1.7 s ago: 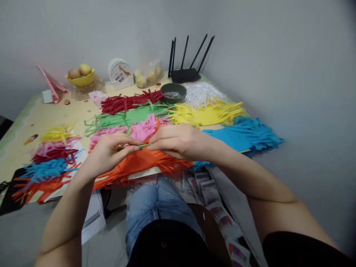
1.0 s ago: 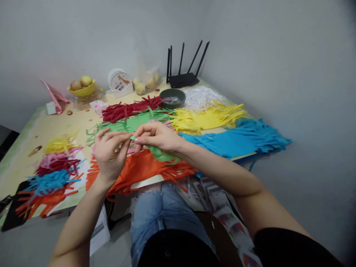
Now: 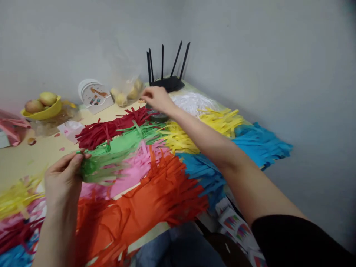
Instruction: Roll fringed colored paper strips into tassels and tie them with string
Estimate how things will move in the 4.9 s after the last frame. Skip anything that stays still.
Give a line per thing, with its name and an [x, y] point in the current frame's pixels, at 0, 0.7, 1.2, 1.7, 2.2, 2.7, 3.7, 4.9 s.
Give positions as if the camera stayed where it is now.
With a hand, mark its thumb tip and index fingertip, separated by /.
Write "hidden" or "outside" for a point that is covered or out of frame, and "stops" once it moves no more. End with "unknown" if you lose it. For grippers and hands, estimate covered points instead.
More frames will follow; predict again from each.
green fringed paper tassel: [99, 167] [94, 172] [99, 168] [101, 169] [107, 168] [108, 172] [113, 182] [15, 190]
small silver twist tie: hidden hidden hidden hidden [113, 140] [74, 175] [68, 187] hidden
left hand: [88, 155]/[81, 153] [79, 158]/[75, 154] [85, 159]/[82, 154] [86, 159]/[85, 156] [91, 162]/[91, 159] [80, 173]/[82, 169] [70, 191]/[85, 180] unknown
right hand: [143, 105]/[143, 107] [159, 114]/[159, 114] [159, 114]/[160, 110] [158, 112]/[159, 111] [120, 136]/[119, 130] [67, 184]/[81, 167] [50, 200]/[69, 188] [138, 150]/[136, 149]

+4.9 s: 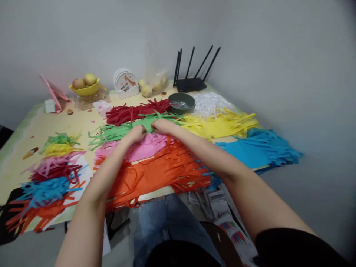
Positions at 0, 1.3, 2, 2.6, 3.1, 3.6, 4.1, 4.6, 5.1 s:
green fringed paper sheet: [146, 125] [149, 123] [139, 129] [112, 119] [65, 102] [145, 152] [153, 157] [159, 177] [166, 184]
right hand: [156, 130]/[153, 130] [156, 131]/[155, 128] [140, 136]/[141, 132] [148, 115]/[150, 113] [139, 117]/[138, 117] [161, 152]/[159, 150] [181, 160]/[174, 155] [184, 171]/[182, 176] [182, 174]/[177, 180]

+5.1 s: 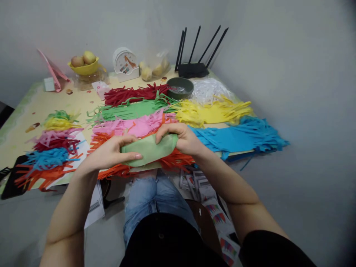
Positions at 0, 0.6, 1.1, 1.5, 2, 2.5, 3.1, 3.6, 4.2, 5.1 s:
green fringed paper sheet: [148, 149] [141, 137] [143, 132] [144, 134] [145, 137] [145, 138] [142, 139] [143, 138] [142, 140] [157, 136]
left hand: [142, 157]/[137, 153] [129, 146]/[125, 150] [135, 139]/[134, 146] [124, 139]/[128, 135] [127, 144]/[125, 152] [127, 141]/[127, 140] [126, 142]/[123, 152] [127, 142]/[128, 140] [130, 145]/[133, 144] [130, 125]/[138, 122]
right hand: [162, 141]/[157, 145] [158, 134]/[158, 134] [158, 129]/[158, 128] [165, 130]/[158, 130] [165, 134]/[163, 136] [161, 134]/[162, 133] [158, 136]/[154, 137] [159, 135]/[155, 135] [161, 139]/[151, 142] [137, 130]/[138, 131]

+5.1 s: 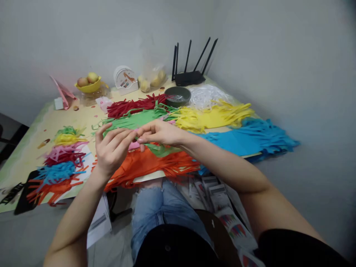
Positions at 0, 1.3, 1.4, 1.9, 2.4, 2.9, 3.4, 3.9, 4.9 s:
green fringed paper sheet: [156, 147] [133, 110] [135, 110] [134, 115] [135, 121] [128, 137] [133, 146] [129, 149] [117, 139]
small silver twist tie: hidden hidden hidden [176, 95] [134, 104] [129, 122] [130, 131] [127, 134] [119, 122]
left hand: [130, 138]/[138, 135] [127, 95]/[124, 97] [131, 98]/[126, 99] [132, 104]/[129, 104] [134, 109]/[132, 108] [130, 124]/[129, 125] [132, 131]/[128, 132] [129, 134]/[124, 135] [121, 132]/[124, 136]
right hand: [136, 143]/[138, 143] [174, 96]/[176, 94] [173, 99]/[175, 96] [180, 93]/[178, 94] [137, 104]/[138, 105] [128, 122]/[131, 120] [128, 132]/[132, 129] [125, 135]/[128, 131] [117, 120]/[120, 123]

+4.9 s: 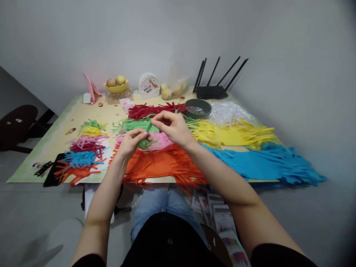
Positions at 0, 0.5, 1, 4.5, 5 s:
green fringed paper sheet: [146, 139] [101, 120] hidden [100, 121] [100, 121]
white string: hidden hidden hidden [145, 114] [179, 101]
left hand: [151, 133]/[150, 137] [104, 107]/[102, 107] unknown
right hand: [151, 123]/[152, 125] [201, 118]/[198, 121] [232, 109]/[235, 108] [255, 91]/[249, 95] [309, 13]/[287, 21]

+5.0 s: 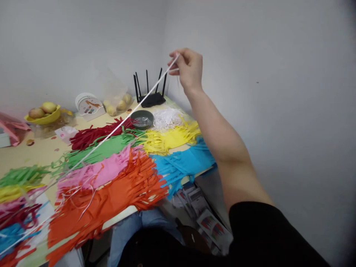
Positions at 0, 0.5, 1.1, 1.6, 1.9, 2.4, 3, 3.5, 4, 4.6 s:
white string: [114, 131] [106, 149] [101, 161] [99, 164] [90, 164] [74, 191] [69, 203] [66, 209] [61, 228] [65, 226]
small silver twist tie: hidden hidden hidden hidden [120, 122] [78, 167] [69, 184] [71, 189] [45, 205] hidden
right hand: [174, 56]/[166, 60] [137, 124]/[137, 128] [144, 126]/[144, 122] [141, 122]/[142, 119] [117, 119]/[120, 123] [77, 169]/[78, 166] [68, 181]/[73, 182] [61, 191]/[76, 188] [59, 211]/[69, 211] [47, 199]/[64, 195]

